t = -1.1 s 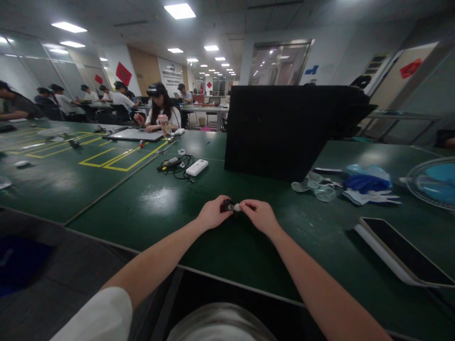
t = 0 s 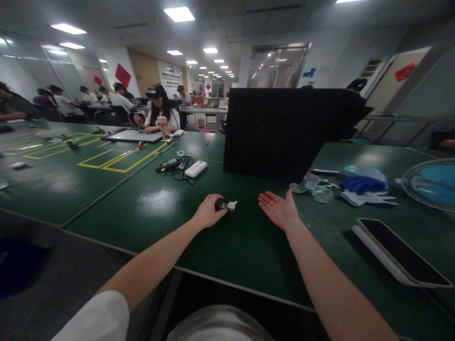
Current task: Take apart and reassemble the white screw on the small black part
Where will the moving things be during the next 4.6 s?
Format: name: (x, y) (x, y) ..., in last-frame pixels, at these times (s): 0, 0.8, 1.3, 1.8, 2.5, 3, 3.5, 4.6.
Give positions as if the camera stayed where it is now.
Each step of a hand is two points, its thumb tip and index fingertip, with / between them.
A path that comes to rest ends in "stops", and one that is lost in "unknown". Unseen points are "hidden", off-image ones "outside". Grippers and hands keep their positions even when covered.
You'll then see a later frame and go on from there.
small black plastic housing: (221, 205) (177, 184) (163, 192) (212, 185) (222, 192) (239, 203) (247, 201) (226, 206)
white plastic screw piece: (232, 206) (184, 190) (191, 187) (191, 187) (191, 187) (250, 212) (249, 219) hidden
small white gear disc: (225, 205) (182, 193) (188, 198) (188, 198) (188, 198) hidden hidden (234, 208)
left hand: (224, 209)/(222, 198) (176, 192)/(183, 183) (167, 185)/(159, 179) (217, 184)/(213, 183) (228, 192)/(223, 185) (244, 201)/(237, 194) (246, 192)/(241, 192) (230, 213)/(231, 200)
right hand: (290, 190)/(268, 190) (289, 191)/(268, 191) (288, 190)/(268, 191) (292, 191)/(269, 191) (295, 191)/(270, 190) (295, 191)/(271, 191) (273, 192)/(257, 195) (237, 208)/(234, 207)

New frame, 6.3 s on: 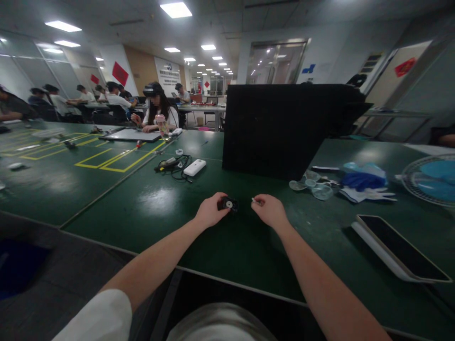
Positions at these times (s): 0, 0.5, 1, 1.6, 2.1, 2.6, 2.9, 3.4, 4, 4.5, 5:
small black plastic housing: (227, 204) (226, 205) (226, 205) (226, 205) (219, 200) (180, 191) (178, 192) (172, 180) (219, 185) (252, 203) (225, 184)
white plastic screw piece: (254, 200) (237, 208) (238, 207) (236, 206) (230, 200) (185, 191) (185, 190) (188, 186) hidden hidden (247, 207)
small white gear disc: (229, 204) (231, 206) (231, 207) (230, 205) (223, 201) (197, 197) (184, 195) (187, 197) stops
left hand: (228, 209)/(228, 197) (232, 213)/(230, 201) (232, 212)/(230, 200) (231, 211)/(228, 198) (224, 204)/(220, 194) (178, 197)/(184, 186) (171, 196)/(178, 185) (176, 175)/(169, 174) (224, 185)/(217, 180) (261, 210)/(254, 198) (226, 188)/(225, 177)
right hand: (251, 203)/(252, 203) (239, 207)/(237, 208) (289, 188)/(264, 189) (285, 189)/(263, 190) (285, 189)/(263, 190) (284, 188)/(263, 190) (284, 188)/(263, 190) (284, 189)/(263, 190) (293, 189)/(268, 189) (306, 193)/(279, 189) (248, 200)/(246, 197)

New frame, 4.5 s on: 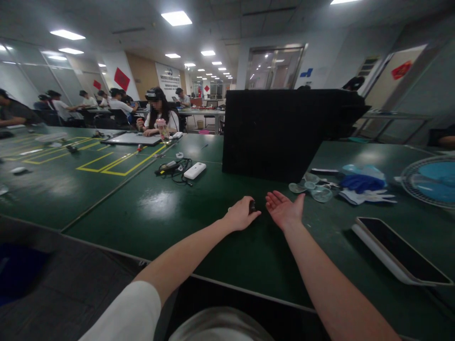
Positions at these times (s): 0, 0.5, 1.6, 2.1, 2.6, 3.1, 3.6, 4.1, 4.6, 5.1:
small black plastic housing: (252, 206) (224, 187) (226, 209) (227, 209) (224, 203) (224, 206) (225, 207) (223, 206) (217, 201) (179, 190)
white plastic screw piece: hidden (247, 209) hidden (245, 209) (256, 207) (240, 205) (234, 211) (233, 207) (228, 203) (186, 190)
small white gear disc: (186, 200) (186, 200) (231, 210) (228, 207) (225, 204) (227, 207) (229, 209) (227, 207) hidden hidden
left hand: (261, 212)/(254, 201) (226, 191)/(224, 180) (232, 217)/(231, 204) (232, 217)/(231, 204) (224, 208)/(222, 197) (228, 212)/(226, 201) (229, 215)/(228, 203) (228, 213)/(226, 201) (222, 206)/(219, 196) (182, 194)/(182, 183)
right hand: (305, 195)/(278, 191) (247, 202)/(245, 200) (235, 214)/(231, 213) (238, 207)/(237, 206) (253, 208)/(252, 206) (244, 201)/(241, 202) (236, 209)/(236, 207) (290, 191)/(263, 190) (282, 191)/(263, 191) (289, 192)/(265, 190)

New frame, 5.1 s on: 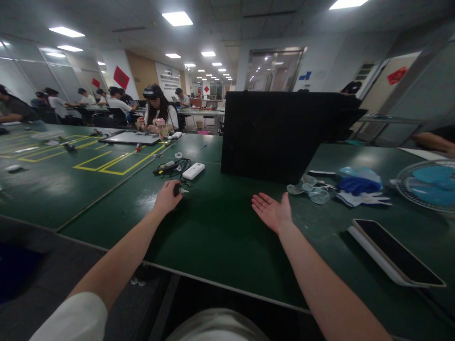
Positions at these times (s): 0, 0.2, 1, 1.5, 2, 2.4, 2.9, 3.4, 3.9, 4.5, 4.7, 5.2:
small black plastic housing: (177, 190) (176, 193) (193, 184) (251, 212) (219, 193) (222, 204) (223, 210) stops
white plastic screw piece: (184, 190) (182, 194) hidden hidden (244, 213) (244, 214) (243, 215) (243, 215) (241, 204) (233, 209) stops
small white gear disc: hidden hidden hidden hidden (232, 226) (231, 218) (229, 213) stops
left hand: (180, 194)/(180, 183) (175, 197)/(182, 186) (200, 184)/(194, 181) (257, 219)/(251, 206) (224, 197)/(221, 186) (224, 209)/(222, 197) (231, 219)/(228, 205) (227, 214)/(224, 202) stops
right hand: (287, 193)/(263, 191) (287, 193)/(263, 191) (285, 193)/(262, 191) (286, 193)/(262, 192) (243, 212)/(242, 209) (232, 219)/(231, 218) (231, 214)/(227, 214) (248, 216)/(241, 211) (245, 202)/(243, 202) (261, 192)/(249, 196) (288, 191)/(265, 192) (287, 193)/(266, 193)

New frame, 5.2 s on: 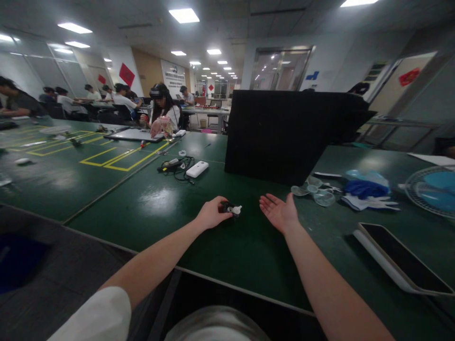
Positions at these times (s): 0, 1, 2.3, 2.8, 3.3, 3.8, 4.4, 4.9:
small black plastic housing: (226, 207) (178, 192) (251, 204) (222, 191) (220, 203) (223, 206) stops
white plastic screw piece: (237, 209) (183, 193) hidden (240, 205) hidden hidden hidden hidden
left hand: (231, 215)/(229, 203) (176, 197)/(183, 187) (253, 207)/(247, 198) (222, 195)/(219, 185) (219, 208)/(219, 196) (227, 213)/(226, 201) (231, 216)/(230, 202) (229, 212)/(227, 200)
right hand: (292, 194)/(270, 194) (288, 193)/(269, 193) (298, 196)/(273, 193) (243, 209)/(242, 207) (234, 214)/(229, 209) (233, 208)/(229, 205) (234, 206)/(233, 205) (245, 199)/(245, 194)

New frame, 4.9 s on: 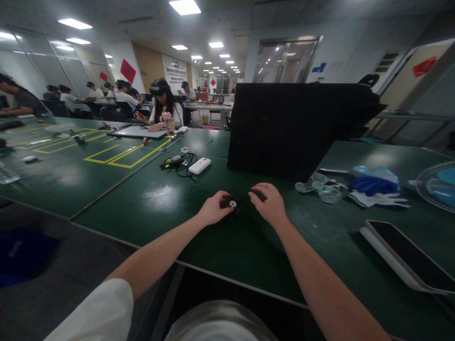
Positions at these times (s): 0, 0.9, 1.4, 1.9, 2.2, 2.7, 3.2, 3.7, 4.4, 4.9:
small black plastic housing: (230, 203) (227, 201) (229, 203) (228, 204) (226, 202) (227, 203) (225, 202) (186, 187) (172, 177) (216, 180)
white plastic screw piece: hidden (257, 197) (242, 203) (239, 205) (237, 204) (237, 204) (236, 204) (193, 188) (193, 184) hidden
small white gear disc: (232, 204) (229, 202) (233, 205) (232, 204) (231, 204) (231, 204) (230, 203) (208, 200) (181, 196) hidden
left hand: (232, 209)/(230, 197) (228, 207)/(226, 196) (232, 210)/(230, 199) (232, 209)/(231, 198) (231, 209)/(229, 198) (230, 209)/(229, 198) (229, 207)/(227, 196) (188, 193)/(191, 182) (177, 176)/(168, 172) (219, 180)/(212, 176)
right hand: (249, 196)/(249, 191) (258, 201)/(258, 195) (245, 203)/(243, 203) (279, 186)/(261, 187) (302, 190)/(273, 188) (299, 190)/(272, 188) (298, 190)/(271, 188) (297, 189)/(272, 189) (297, 190)/(274, 188) (304, 191)/(278, 188)

